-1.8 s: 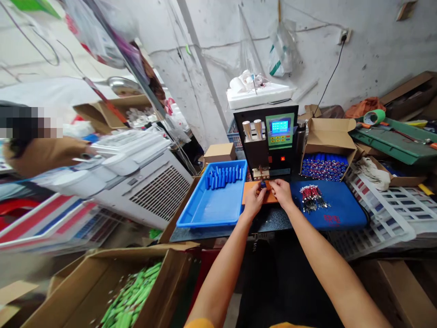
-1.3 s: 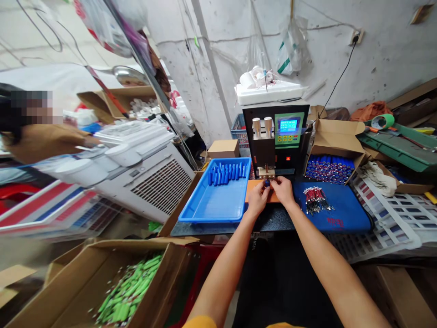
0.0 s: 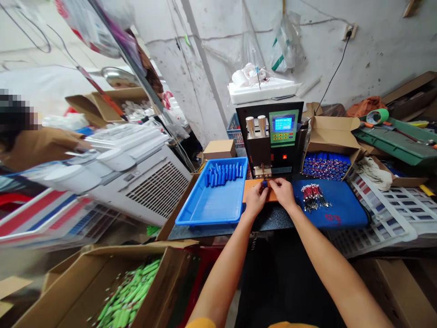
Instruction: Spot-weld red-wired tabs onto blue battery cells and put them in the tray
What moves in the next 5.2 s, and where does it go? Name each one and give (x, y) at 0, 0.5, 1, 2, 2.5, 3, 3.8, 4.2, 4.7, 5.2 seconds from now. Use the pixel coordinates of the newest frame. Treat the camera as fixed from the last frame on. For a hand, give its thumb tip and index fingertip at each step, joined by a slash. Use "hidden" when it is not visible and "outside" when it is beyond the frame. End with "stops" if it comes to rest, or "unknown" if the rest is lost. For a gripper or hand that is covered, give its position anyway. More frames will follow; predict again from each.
blue battery cell: (264, 184) (284, 184) hidden hidden hidden hidden hidden hidden hidden hidden
left hand: (267, 188)/(268, 185) (286, 188)/(286, 181) (317, 158)/(319, 151) (295, 219)/(303, 210) (242, 232)/(241, 222) (269, 285)/(272, 274) (287, 320)/(292, 311) (286, 319)/(287, 317) (249, 277)/(252, 267) (276, 294)/(277, 297)
right hand: (271, 180)/(271, 185) (349, 191)/(344, 196) (350, 194)/(345, 198) (345, 193)/(342, 197) unknown

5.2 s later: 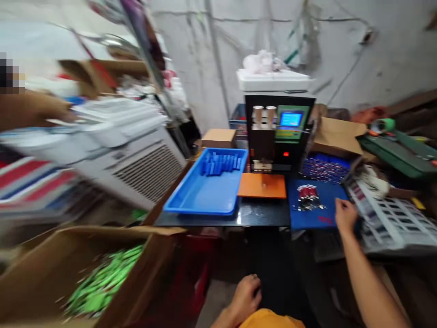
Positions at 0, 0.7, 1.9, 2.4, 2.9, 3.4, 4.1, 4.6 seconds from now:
red-wired metal tab: hidden hidden (293, 211) (280, 200) (271, 185) stops
left hand: (262, 291)/(262, 294) (282, 273)/(286, 275) (292, 212)/(292, 211) (283, 202)/(279, 205) (250, 176)/(249, 175) (235, 167)/(231, 165) (233, 172)/(227, 173) (231, 173)/(229, 173)
right hand: (341, 197)/(335, 201) (297, 198)/(298, 202) (297, 212)/(297, 216) (281, 201)/(280, 203) (275, 182)/(273, 187) (272, 180)/(271, 185) stops

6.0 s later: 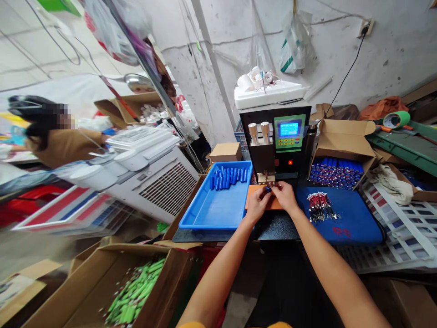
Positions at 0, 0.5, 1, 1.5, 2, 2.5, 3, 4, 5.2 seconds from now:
red-wired metal tab: (271, 186) (271, 186) (271, 186) (270, 186) (270, 185) (271, 189) (268, 198) (272, 196) (275, 191)
left hand: (271, 193)/(273, 188) (270, 194)/(273, 189) (270, 194)/(273, 189) (270, 194)/(272, 189) (270, 194)/(272, 188) (272, 194)/(273, 190) (263, 199)/(264, 194) (268, 204)/(273, 196) (269, 195)/(271, 193)
right hand: (272, 186)/(271, 189) (271, 186)/(271, 189) (270, 186)/(270, 188) (270, 186)/(270, 188) (270, 186)/(270, 188) (272, 192)/(274, 194) (275, 192)/(277, 198) (275, 195)/(276, 198) (276, 189)/(279, 195)

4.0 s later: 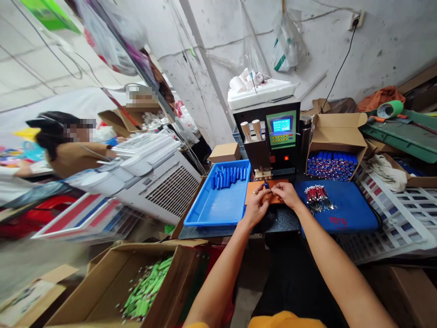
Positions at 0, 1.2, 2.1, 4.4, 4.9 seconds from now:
red-wired metal tab: (269, 190) (272, 185) (267, 182) hidden hidden
left hand: (266, 199)/(271, 191) (267, 190)/(269, 188) (266, 189)/(269, 186) (320, 151)/(318, 149) (319, 158)/(317, 154)
right hand: (271, 189)/(273, 192) (273, 183)/(276, 189) (267, 181)/(267, 185) (353, 195)/(348, 199) (355, 195)/(350, 200)

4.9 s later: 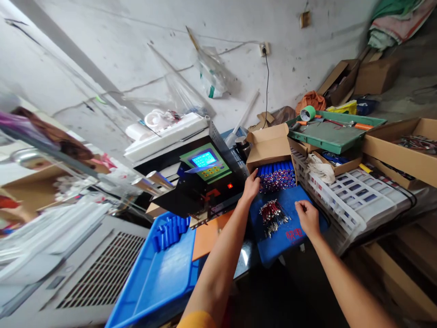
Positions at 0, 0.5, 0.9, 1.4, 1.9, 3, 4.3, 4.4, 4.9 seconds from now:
red-wired metal tab: hidden hidden hidden hidden hidden (273, 217) (213, 261) (212, 259) (211, 236)
left hand: (260, 175)/(259, 170) (258, 179)/(262, 168) (261, 181)/(262, 167) (258, 193)/(257, 179) (241, 262)/(244, 253) (234, 259)/(239, 253) (214, 263)/(217, 267) (210, 262)/(215, 263) (175, 239)/(163, 237)
right hand: (297, 203)/(296, 207) (296, 203)/(296, 207) (296, 203)/(296, 206) (295, 203)/(296, 206) (286, 202)/(288, 204) (276, 219)/(275, 219) (209, 265)/(217, 263) (208, 261)/(217, 259) (209, 236)/(215, 237)

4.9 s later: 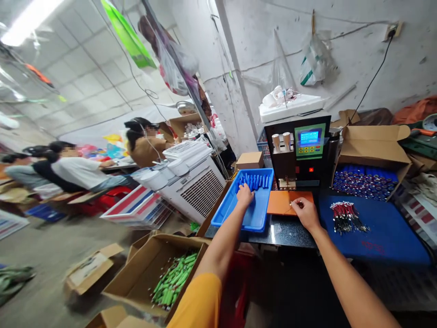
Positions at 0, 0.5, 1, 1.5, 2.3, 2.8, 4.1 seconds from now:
blue battery cell: hidden (250, 188) (285, 199) stops
red-wired metal tab: (291, 203) (293, 204) (299, 199) (294, 195) (291, 192) stops
left hand: (253, 191)/(246, 186) (256, 189)/(254, 188) (293, 201)/(292, 199) (293, 200)/(293, 196) stops
right hand: (292, 202)/(293, 205) (294, 202)/(295, 204) (299, 198)/(301, 201) (294, 192)/(295, 195) (292, 193)/(291, 195) stops

